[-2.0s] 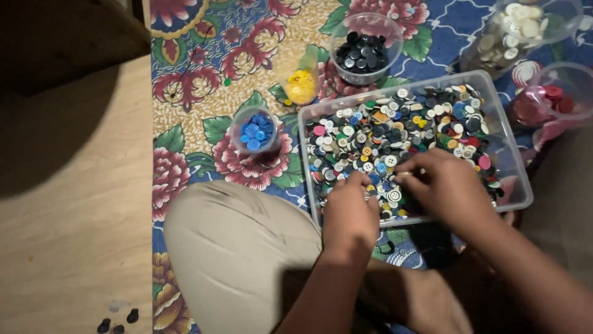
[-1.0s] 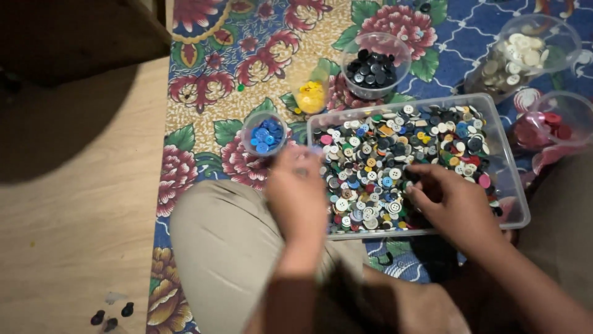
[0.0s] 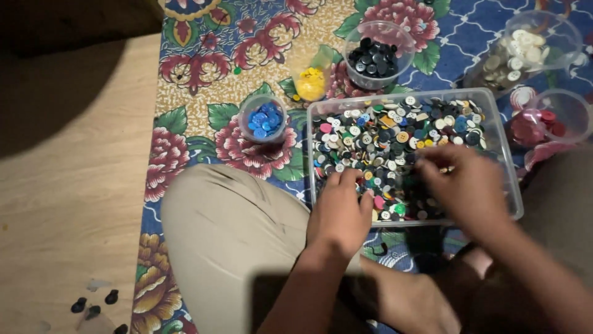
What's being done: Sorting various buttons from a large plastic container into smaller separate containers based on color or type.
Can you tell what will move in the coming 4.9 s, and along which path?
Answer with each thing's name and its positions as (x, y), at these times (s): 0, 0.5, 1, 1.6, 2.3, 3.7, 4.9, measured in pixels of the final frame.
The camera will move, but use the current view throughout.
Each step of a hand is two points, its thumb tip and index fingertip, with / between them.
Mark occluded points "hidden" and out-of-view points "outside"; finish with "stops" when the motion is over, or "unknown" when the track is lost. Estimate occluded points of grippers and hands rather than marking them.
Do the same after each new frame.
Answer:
small yellow button: hidden (425, 148) (416, 153) (405, 151) hidden hidden hidden
left hand: (367, 196)/(359, 176) (369, 198)/(363, 179) (368, 198)/(365, 179) (369, 197)/(365, 180) (368, 200)/(362, 182) (349, 215)/(350, 213) (364, 178)/(359, 165)
right hand: (425, 168)/(426, 157) (431, 154)/(436, 148) (421, 161)/(427, 148) (412, 158)/(404, 158) (351, 58)/(337, 68) (440, 217)/(425, 210) (459, 160)/(454, 148)

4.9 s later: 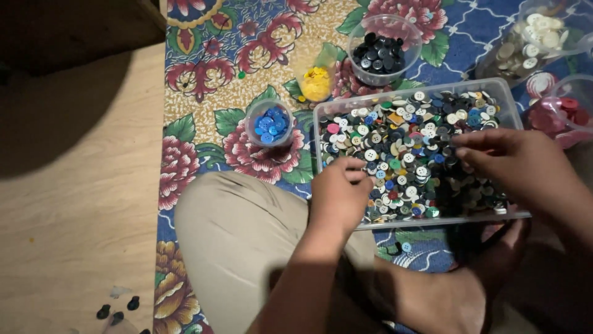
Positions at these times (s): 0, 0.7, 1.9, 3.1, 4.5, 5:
blue button: hidden hidden (460, 147) (304, 141) hidden hidden
left hand: (368, 182)/(362, 168) (364, 201)/(365, 182) (413, 154)/(415, 154) (314, 138)/(315, 128) (364, 208)/(373, 197) (359, 208)/(371, 193)
right hand: (466, 160)/(459, 146) (395, 186)/(391, 158) (467, 159)/(461, 149) (469, 147)/(472, 117) (394, 218)/(387, 218) (408, 197)/(407, 189)

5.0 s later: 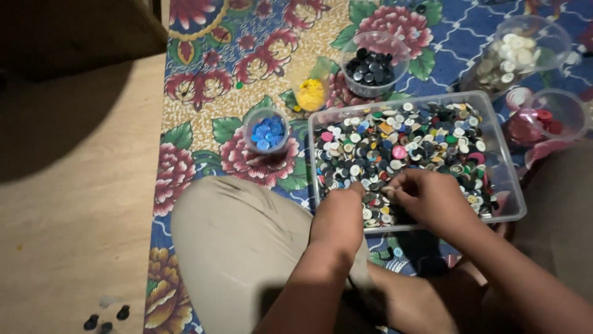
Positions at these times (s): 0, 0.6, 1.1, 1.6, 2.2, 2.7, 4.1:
white button: (388, 190) (475, 106) hidden hidden hidden hidden hidden
left hand: (348, 211)/(360, 198) (365, 193)/(370, 173) (365, 192)/(368, 185) (360, 174)/(365, 169) (360, 206)/(365, 169) (365, 204)/(369, 209) (359, 197)/(364, 196)
right hand: (395, 201)/(394, 195) (477, 107)/(469, 119) (463, 134)/(458, 138) (388, 179)/(380, 171) (380, 203)/(372, 186) (428, 220)/(417, 222) (412, 189)/(417, 191)

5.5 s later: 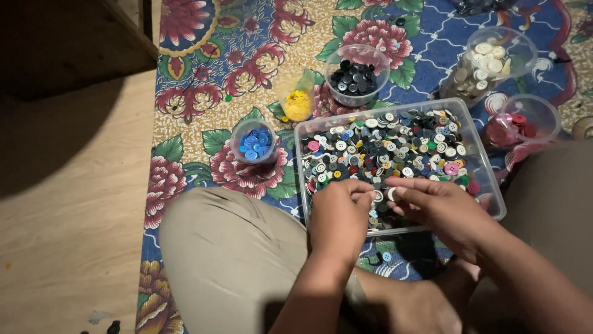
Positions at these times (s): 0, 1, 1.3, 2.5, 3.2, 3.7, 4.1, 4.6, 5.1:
left hand: (368, 196)/(371, 193) (358, 224)/(365, 211) (354, 211)/(356, 198) (346, 188)/(347, 168) (350, 217)/(360, 200) (361, 218)/(366, 199) (357, 217)/(368, 227) (356, 212)/(357, 216) (360, 216)/(360, 218)
right hand: (399, 193)/(391, 186) (531, 60)/(522, 62) (423, 176)/(424, 155) (439, 189)/(436, 173) (431, 174)/(427, 162) (395, 209)/(390, 201) (383, 229)/(384, 223) (411, 203)/(407, 204) (403, 191)/(404, 191)

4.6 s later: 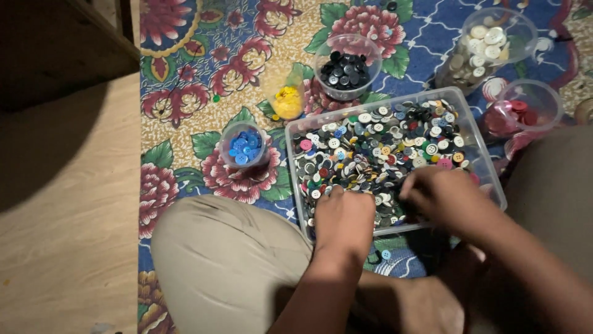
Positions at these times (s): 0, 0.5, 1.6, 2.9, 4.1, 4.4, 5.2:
round yellow button: hidden hidden hidden hidden hidden (394, 167) (388, 178)
left hand: (357, 209)/(358, 213) (360, 214)/(361, 216) (372, 220)/(372, 221) (293, 110)/(279, 108) (343, 199)/(347, 177) (336, 205)/(341, 185) (348, 190)/(354, 169)
right hand: (412, 198)/(409, 199) (405, 186)/(405, 185) (397, 202)/(386, 192) (350, 177)/(340, 146) (379, 203)/(354, 184) (401, 174)/(405, 158) (392, 184)/(386, 193)

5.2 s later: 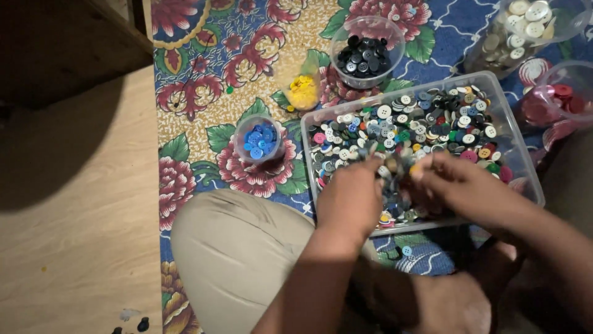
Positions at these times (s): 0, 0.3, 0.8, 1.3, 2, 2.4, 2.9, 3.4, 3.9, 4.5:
round yellow button: (414, 171) (440, 149) (435, 158) (412, 183) (390, 201) (390, 198) (389, 194) hidden hidden hidden
left hand: (372, 184)/(378, 161) (378, 204)/(382, 209) (385, 215)/(381, 211) (392, 207)/(393, 195) (384, 207)/(385, 197) (385, 208)/(389, 197) (384, 201)/(385, 193) (288, 81)/(292, 79) (368, 140)/(370, 114) (367, 216)/(361, 172)
right hand: (419, 177)/(411, 186) (445, 158)/(442, 158) (441, 171)/(442, 171) (420, 191)/(409, 182) (420, 190)/(415, 172) (407, 202)/(403, 199) (409, 194)/(397, 192) (464, 167)/(456, 146) (428, 185)/(433, 151) (394, 226)/(378, 210)

